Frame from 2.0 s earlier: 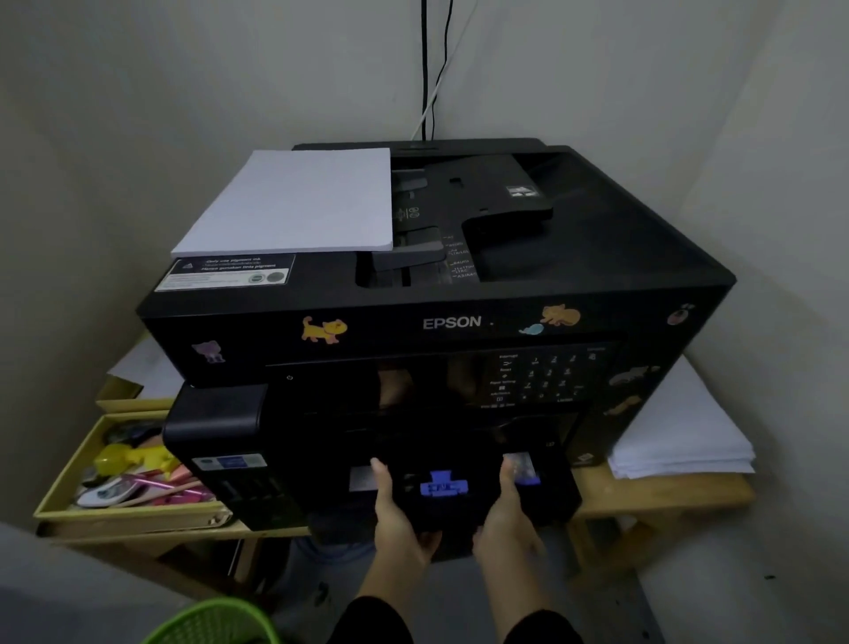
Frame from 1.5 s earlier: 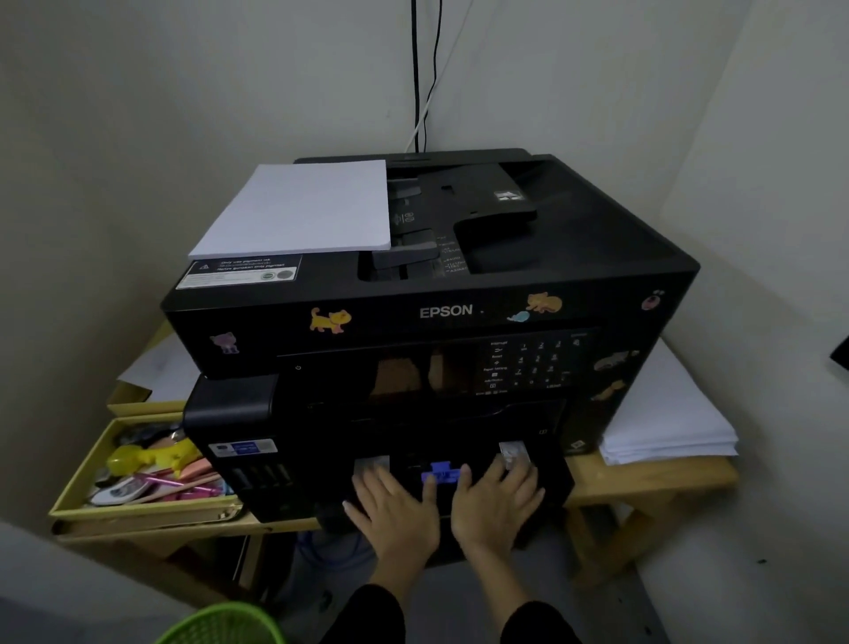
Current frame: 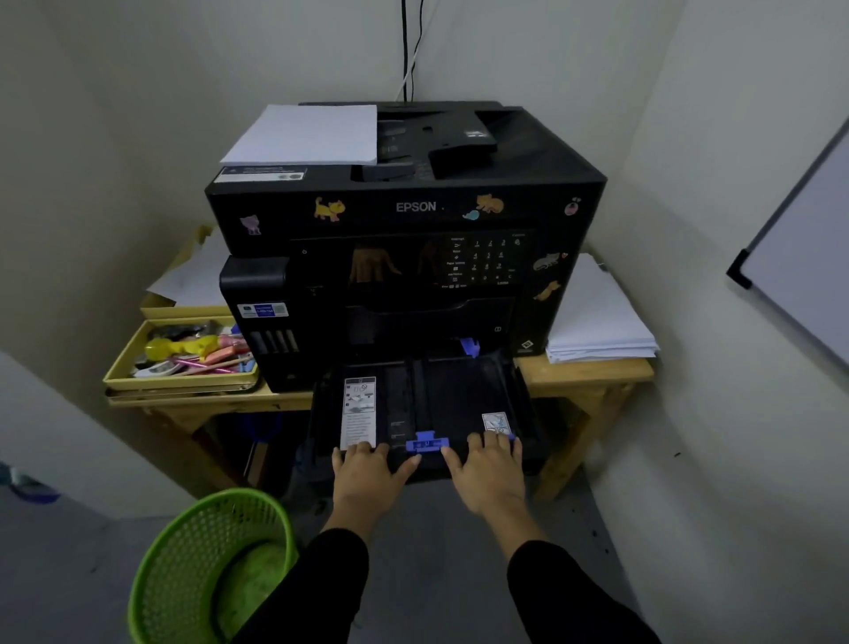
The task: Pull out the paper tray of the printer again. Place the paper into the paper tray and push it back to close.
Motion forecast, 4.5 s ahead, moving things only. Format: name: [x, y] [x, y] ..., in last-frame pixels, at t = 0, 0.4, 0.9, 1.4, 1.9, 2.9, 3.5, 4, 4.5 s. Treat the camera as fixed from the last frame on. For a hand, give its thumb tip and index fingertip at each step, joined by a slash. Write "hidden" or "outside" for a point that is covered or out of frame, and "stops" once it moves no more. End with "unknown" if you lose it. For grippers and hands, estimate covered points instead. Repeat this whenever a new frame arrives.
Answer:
black printer paper tray: [422, 414] [423, 431] [425, 427] [425, 447] stops
stack of white paper: [310, 134] [310, 134] [310, 134] [310, 134] [316, 128] [325, 110] [311, 34] [309, 34] [343, 53]
left hand: [416, 455]/[385, 448] [415, 489]/[381, 470] [417, 478]/[383, 455] [400, 251]/[356, 225] [311, 112]/[276, 99] [272, 79]/[267, 106] [248, 58]/[238, 56] [249, 74]/[244, 76] [255, 62]/[254, 60]
right hand: [448, 445]/[471, 437] [451, 479]/[477, 471] [455, 471]/[479, 460] [431, 260]/[443, 248] [384, 119]/[384, 124] [373, 68]/[387, 90] [354, 71]/[364, 53] [353, 77]/[366, 64] [407, 76]/[395, 73]

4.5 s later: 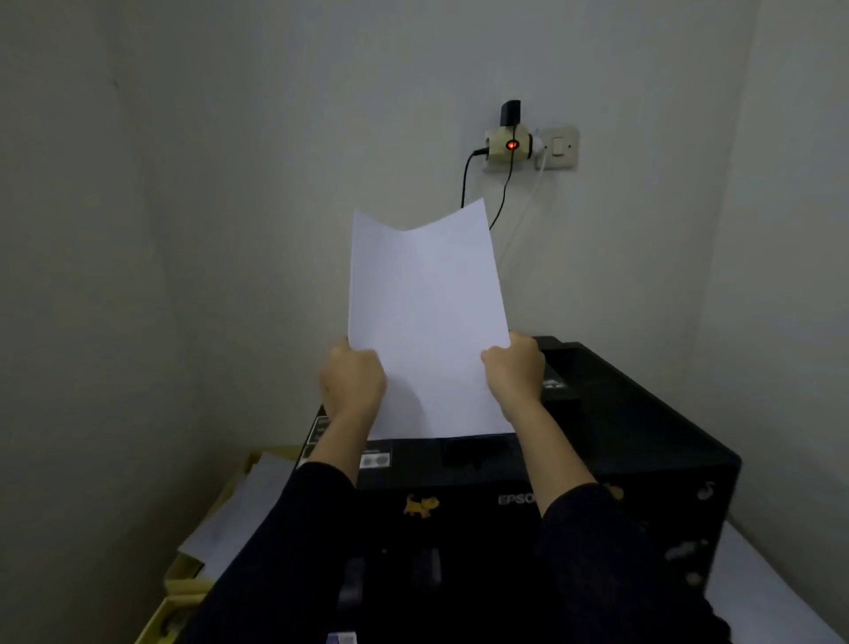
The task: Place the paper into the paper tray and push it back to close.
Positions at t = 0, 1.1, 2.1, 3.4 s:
stack of white paper: [427, 329] outside outside outside
left hand: [354, 356]/[350, 348] outside outside outside
right hand: [498, 359]/[491, 362] outside outside outside

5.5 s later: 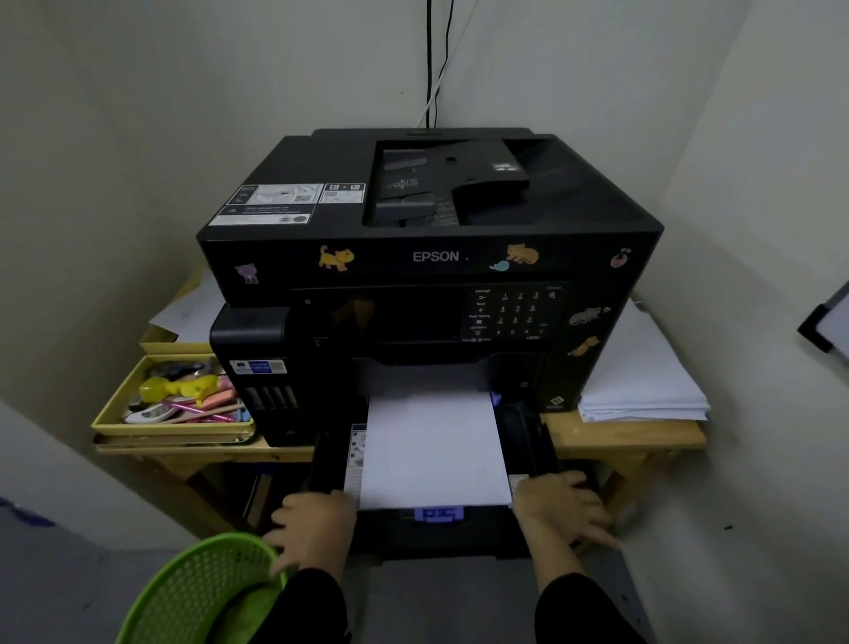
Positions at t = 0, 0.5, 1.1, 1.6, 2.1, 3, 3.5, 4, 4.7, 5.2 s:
black printer paper tray: [434, 478] [435, 476] [433, 448] [435, 403] [435, 400] [432, 406] [432, 408] [432, 410] [431, 400] [431, 408]
left hand: [336, 500]/[292, 513] [384, 468]/[330, 565] [382, 388]/[361, 457] [368, 344]/[363, 409] [377, 346]/[381, 387] [384, 397]/[397, 402] [334, 429]/[402, 426] [390, 404]/[400, 413] [365, 341]/[383, 380] [368, 397]/[384, 409]

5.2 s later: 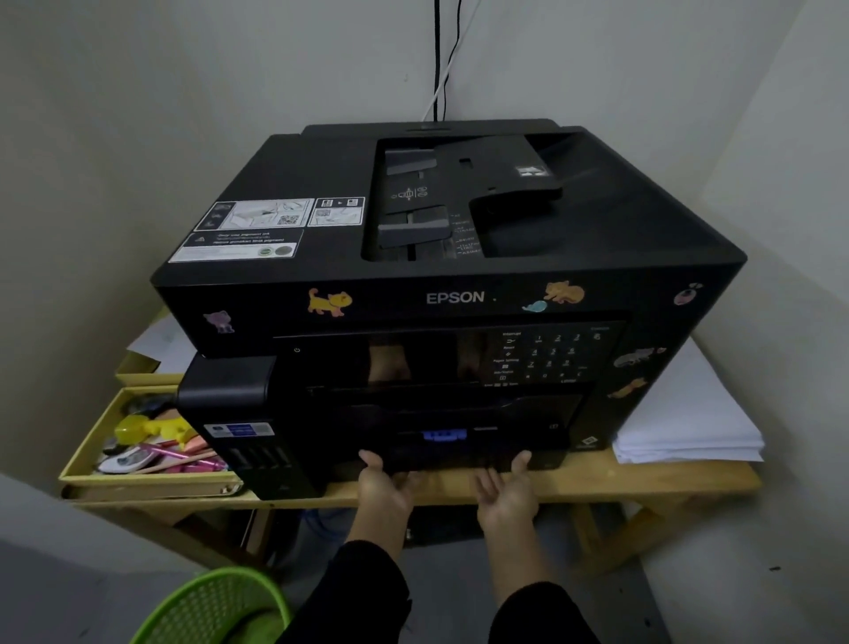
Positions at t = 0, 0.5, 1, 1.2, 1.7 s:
black printer paper tray: [444, 447] [442, 451] [446, 449] [446, 435] [449, 431]
left hand: [373, 445]/[391, 453] [370, 448]/[392, 458] [367, 449]/[392, 441] [366, 427]/[381, 437] [361, 423]/[384, 433]
right hand: [517, 445]/[492, 453] [513, 451]/[507, 458] [509, 447]/[528, 459] [505, 432]/[518, 443] [536, 430]/[523, 442]

